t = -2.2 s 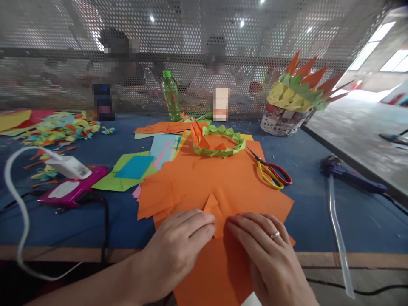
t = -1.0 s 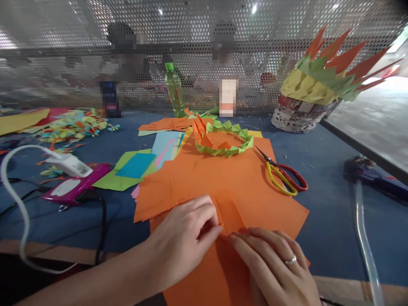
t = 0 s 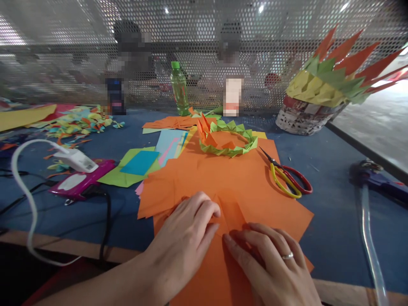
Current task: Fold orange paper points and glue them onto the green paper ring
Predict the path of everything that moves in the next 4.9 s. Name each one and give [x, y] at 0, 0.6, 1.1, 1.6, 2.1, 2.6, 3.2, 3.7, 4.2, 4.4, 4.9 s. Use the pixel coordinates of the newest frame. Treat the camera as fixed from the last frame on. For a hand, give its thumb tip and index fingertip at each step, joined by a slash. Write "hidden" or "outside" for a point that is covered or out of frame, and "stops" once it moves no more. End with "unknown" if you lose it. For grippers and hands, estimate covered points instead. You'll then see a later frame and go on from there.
small folded orange paper: [228, 221] [226, 219] [224, 219] [226, 222] [228, 221] [229, 234] [228, 229] stops
left hand: [210, 220]/[217, 222] [213, 245]/[229, 231] [229, 276]/[223, 238] [230, 278]/[224, 240] [228, 282]/[224, 240] [224, 302]/[224, 250] [212, 285]/[223, 250] [205, 260]/[221, 255] [203, 259]/[218, 257] [201, 267]/[218, 254] [216, 297]/[229, 251]
right hand: [243, 257]/[227, 239] [244, 265]/[227, 239] [243, 262]/[228, 238] [259, 259]/[242, 248] [257, 231]/[241, 232] [244, 257]/[239, 256] [238, 240]/[245, 247] [239, 243]/[243, 251] [237, 238]/[245, 246] stops

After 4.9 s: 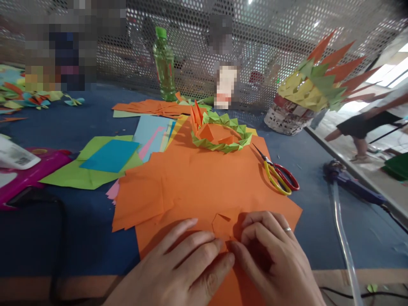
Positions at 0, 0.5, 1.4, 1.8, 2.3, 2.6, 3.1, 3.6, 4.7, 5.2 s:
small folded orange paper: [228, 231] [229, 232] [232, 235] [236, 232] [239, 243] [241, 259] [231, 249] [227, 244] [232, 238] [232, 237]
left hand: outside/[230, 257] [227, 304]/[230, 256] [223, 302]/[226, 263] outside/[230, 267] [230, 276]/[230, 250] [226, 290]/[234, 260] [212, 258]/[231, 249] [219, 269]/[225, 284] [221, 246]/[222, 266] [221, 245]/[224, 264]
right hand: [237, 240]/[245, 249] [238, 242]/[246, 243] [260, 236]/[252, 232] [269, 223]/[249, 211] [272, 251]/[256, 246] [262, 278]/[249, 274] [256, 272]/[240, 258] [261, 278]/[241, 267] [265, 278]/[243, 268] [264, 280]/[236, 260]

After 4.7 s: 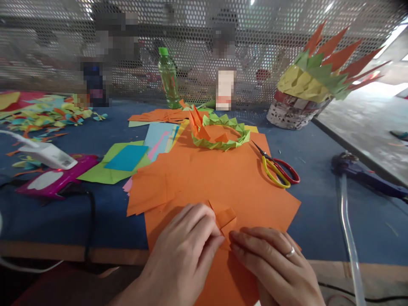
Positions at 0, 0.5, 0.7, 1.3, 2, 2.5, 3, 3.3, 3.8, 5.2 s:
small folded orange paper: [224, 224] [224, 224] [224, 223] [218, 224] [217, 223] [218, 224] [216, 226] [215, 228] [215, 230] [217, 224]
left hand: [214, 230]/[214, 247] [215, 231]/[216, 246] [213, 230]/[218, 234] [211, 258]/[221, 243] [206, 272]/[219, 249] [204, 274]/[219, 250] [204, 271]/[217, 244] [206, 273]/[214, 237] [204, 236]/[222, 213] [209, 257]/[217, 231]
right hand: [252, 259]/[234, 251] [249, 259]/[227, 243] [244, 258]/[225, 245] [244, 253]/[227, 246] [242, 251]/[228, 249] [244, 252]/[231, 255] [246, 262]/[232, 257] [249, 263]/[231, 258] [248, 261]/[229, 247] [227, 254]/[214, 247]

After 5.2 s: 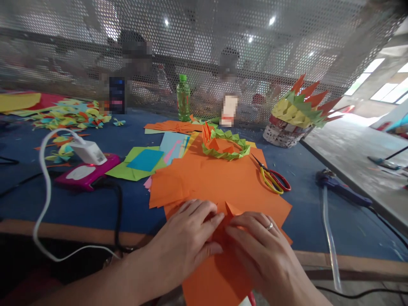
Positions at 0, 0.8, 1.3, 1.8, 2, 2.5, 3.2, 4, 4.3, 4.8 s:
small folded orange paper: [226, 217] [223, 224] [222, 222] [221, 220] [221, 221] [222, 221] [222, 224] [223, 220] stops
left hand: [220, 244]/[226, 223] [213, 246]/[221, 237] [211, 246]/[217, 237] [209, 247]/[214, 237] [209, 246]/[213, 236] [208, 243]/[215, 238] [208, 245]/[215, 238] [210, 242]/[219, 233] [211, 247]/[218, 239] [212, 242]/[219, 235]
right hand: [236, 240]/[225, 234] [236, 236]/[229, 237] [234, 228]/[235, 236] [232, 226]/[235, 236] [233, 228]/[235, 235] [225, 244]/[229, 220] [232, 243]/[229, 245] [231, 241]/[228, 245] [233, 235]/[233, 239] [231, 229]/[235, 238]

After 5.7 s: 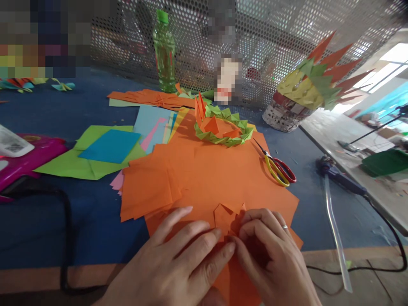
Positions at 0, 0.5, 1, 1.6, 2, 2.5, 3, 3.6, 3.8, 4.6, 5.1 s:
left hand: [215, 266]/[230, 248] [216, 260]/[228, 248] [220, 258]/[225, 252] [230, 281]/[228, 252] [228, 283]/[228, 254] [226, 277]/[227, 250] [216, 262]/[230, 245] [216, 263]/[226, 248] [219, 261]/[226, 250] [221, 272]/[229, 253] [213, 267]/[226, 258]
right hand: [238, 235]/[243, 247] [238, 236]/[245, 244] [253, 233]/[244, 224] [245, 236]/[242, 238] [244, 233]/[245, 242] [244, 233]/[246, 244] [244, 233]/[246, 244] [239, 235]/[248, 241] [248, 236]/[248, 232] [247, 247]/[234, 242] [244, 241]/[235, 242]

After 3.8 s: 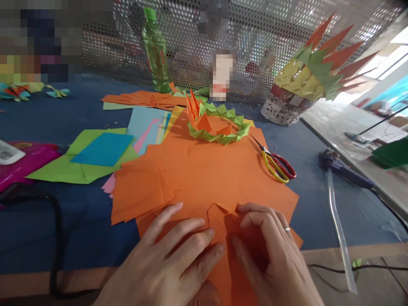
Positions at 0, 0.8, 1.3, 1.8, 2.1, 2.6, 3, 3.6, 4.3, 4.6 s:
left hand: [211, 264]/[220, 251] [212, 275]/[222, 255] [203, 270]/[217, 260] [204, 275]/[216, 256] [204, 281]/[215, 256] [221, 289]/[220, 255] [219, 288]/[219, 257] [221, 283]/[219, 259] [220, 276]/[223, 254] [216, 275]/[222, 256]
right hand: [243, 236]/[243, 232] [242, 248]/[227, 243] [238, 242]/[228, 243] [230, 235]/[232, 238] [228, 234]/[232, 237] [227, 238]/[233, 237] [230, 232]/[235, 235] [235, 228]/[237, 217] [253, 219]/[241, 216] [254, 261]/[231, 247]

